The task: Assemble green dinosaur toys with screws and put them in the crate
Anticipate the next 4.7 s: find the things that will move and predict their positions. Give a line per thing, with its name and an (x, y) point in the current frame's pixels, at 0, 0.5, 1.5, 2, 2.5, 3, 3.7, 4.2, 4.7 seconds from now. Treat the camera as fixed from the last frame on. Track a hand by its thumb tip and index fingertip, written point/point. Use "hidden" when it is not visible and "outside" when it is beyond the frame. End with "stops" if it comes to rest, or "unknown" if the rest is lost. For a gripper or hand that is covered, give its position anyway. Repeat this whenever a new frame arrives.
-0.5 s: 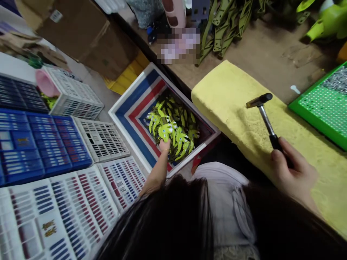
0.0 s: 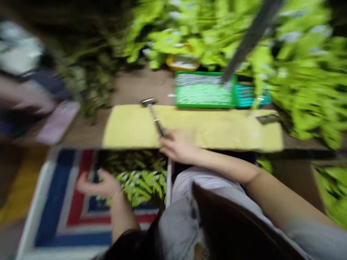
green dinosaur shell half, hollow side up: hidden outside (233, 135) (220, 110) (224, 112) (225, 111) (221, 112) stops
right hand: (165, 149)/(163, 139) outside (264, 107)/(254, 102) (242, 107)/(239, 107) (232, 123)/(228, 121) (249, 96)/(248, 95) (225, 122)/(224, 123) (225, 122)/(228, 122) (228, 121)/(226, 122)

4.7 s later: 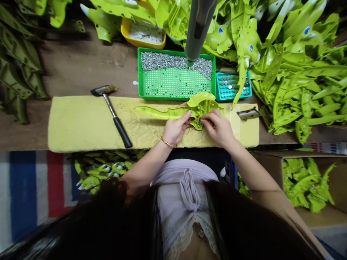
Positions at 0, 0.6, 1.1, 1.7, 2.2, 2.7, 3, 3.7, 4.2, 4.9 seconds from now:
green dinosaur shell half, hollow side up: (192, 110) (193, 110) (184, 120) (190, 122) (197, 127) (187, 122) (195, 118) (202, 119) (200, 118) (198, 116)
left hand: (194, 112)/(189, 101) (195, 113)/(190, 104) (182, 119)/(179, 121) (194, 134)/(187, 132) (193, 127)/(192, 127) (182, 132)/(182, 130) (186, 129)/(192, 126) (196, 127)/(197, 127) (196, 124)/(197, 121) (197, 125)/(196, 126)
right hand: (202, 121)/(200, 121) (200, 124)/(210, 119) (214, 72)/(207, 72) (204, 119)/(204, 109) (183, 98)/(173, 95) (192, 109)/(186, 107) (202, 130)/(195, 119) (197, 144)/(201, 122) (199, 125)/(195, 123) (199, 124)/(198, 124)

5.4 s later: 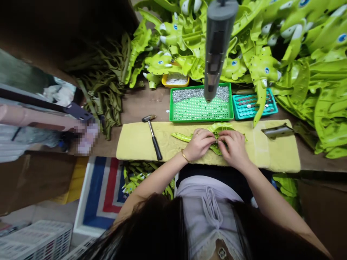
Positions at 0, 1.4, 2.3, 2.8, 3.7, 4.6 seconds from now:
green dinosaur shell half, hollow side up: (216, 133) (212, 135) (214, 135) (215, 135) (212, 136) (224, 134)
long dark olive bow limb: hidden (145, 124) (178, 130) (180, 132) (181, 135) (186, 136)
left hand: (215, 145)/(218, 145) (159, 125)/(156, 112) (202, 140)/(206, 131) (206, 143)/(210, 133) (177, 133)/(171, 134) (215, 144)/(216, 142)
right hand: (218, 143)/(218, 143) (215, 147)/(215, 146) (214, 138)/(213, 131) (218, 138)/(215, 132) (219, 139)/(215, 132) (219, 149)/(217, 140)

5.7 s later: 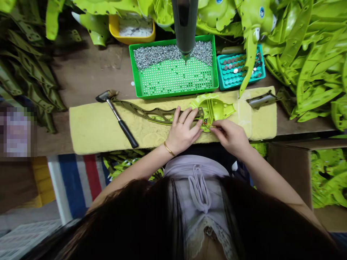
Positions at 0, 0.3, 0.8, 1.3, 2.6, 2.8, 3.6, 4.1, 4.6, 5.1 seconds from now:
green dinosaur shell half with blue eye: (253, 25) (253, 25) (253, 25) (253, 25) (261, 20) (252, 36) (197, 160) (202, 106) (202, 104) (195, 112)
left hand: (202, 131)/(202, 124) (206, 125)/(202, 126) (206, 123)/(203, 125) (207, 119)/(202, 125) (198, 120)/(199, 119) (219, 100)/(220, 100) (205, 161)/(203, 155) (146, 127)/(143, 124) (150, 127)/(145, 123) (150, 128)/(144, 123)
right hand: (210, 130)/(210, 127) (215, 125)/(211, 120) (210, 131)/(208, 128) (210, 130)/(207, 128) (255, 42)/(268, 26) (246, 52)/(262, 31) (215, 164)/(207, 139) (220, 119)/(219, 92) (220, 116)/(221, 86) (212, 122)/(208, 98)

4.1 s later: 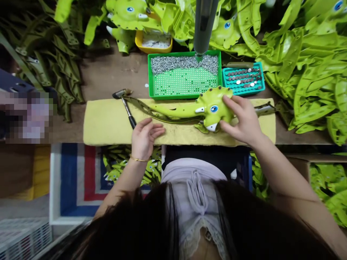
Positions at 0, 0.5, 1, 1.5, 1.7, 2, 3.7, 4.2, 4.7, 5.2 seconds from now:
green dinosaur shell half, hollow side up: (202, 126) (202, 126) (202, 126) (198, 123) (198, 122) (191, 123) (203, 116) (204, 113) (206, 110) (208, 120)
long dark olive bow limb: (158, 116) (158, 116) (158, 116) (157, 109) (156, 106) (134, 101) (149, 116) (149, 113) (150, 110) (157, 111)
green dinosaur shell half with blue eye: (206, 109) (206, 107) (198, 114) (199, 113) (199, 111) (193, 117) (204, 112) (207, 109) (211, 104) (212, 116)
left hand: (154, 123)/(151, 120) (157, 124)/(152, 120) (157, 124)/(152, 120) (159, 118)/(156, 118) (164, 108)/(165, 112) (149, 105)/(148, 107) (169, 126)/(177, 118) unknown
right hand: (222, 122)/(222, 97) (222, 119)/(224, 93) (214, 125)/(212, 102) (213, 125)/(212, 103) (213, 126)/(214, 102) (219, 109)/(219, 120) outside outside unknown

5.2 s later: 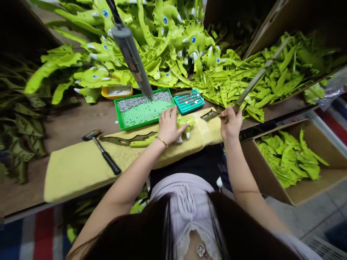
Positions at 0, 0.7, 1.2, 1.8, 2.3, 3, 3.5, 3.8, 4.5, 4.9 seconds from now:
green dinosaur shell half, hollow side up: (173, 133) (180, 135) (180, 120) (168, 128) (171, 131) (171, 128) (170, 126) (176, 130) (174, 131) (171, 130)
long dark olive bow limb: (130, 140) (131, 139) (132, 132) (142, 136) (143, 139) (143, 133) (142, 129) (142, 125) (146, 132) (141, 131)
green dinosaur shell half with blue eye: (173, 129) (180, 131) (180, 117) (168, 126) (172, 129) (183, 124) (171, 124) (176, 128) (174, 127) (170, 126)
long dark olive bow limb: (258, 77) (254, 114) (223, 81) (207, 78) (211, 80) (224, 85) (209, 85) (211, 92) (214, 97) (210, 99)
short dark olive cover piece: (209, 115) (209, 115) (209, 115) (220, 106) (196, 110) (198, 116) (190, 113) (192, 114) (200, 117) (198, 115)
small curved green strip: hidden hidden hidden hidden hidden hidden (245, 100) (247, 102) (213, 105) (208, 106)
left hand: (188, 126)/(178, 112) (189, 141)/(182, 124) (190, 126)/(182, 112) (185, 125)/(182, 118) (188, 125)/(185, 118) (190, 132)/(189, 113) (199, 119)/(188, 115) (200, 116)/(194, 116) (202, 119)/(201, 106) (199, 119)/(199, 108)
right hand: (227, 107)/(228, 107) (196, 135)/(195, 125) (187, 117)/(186, 118) (219, 113)/(215, 106) (191, 118)/(188, 112) (185, 117)/(186, 118) (233, 103)/(235, 107) (236, 104)/(245, 100) (216, 105)/(208, 102) (202, 112)/(201, 111)

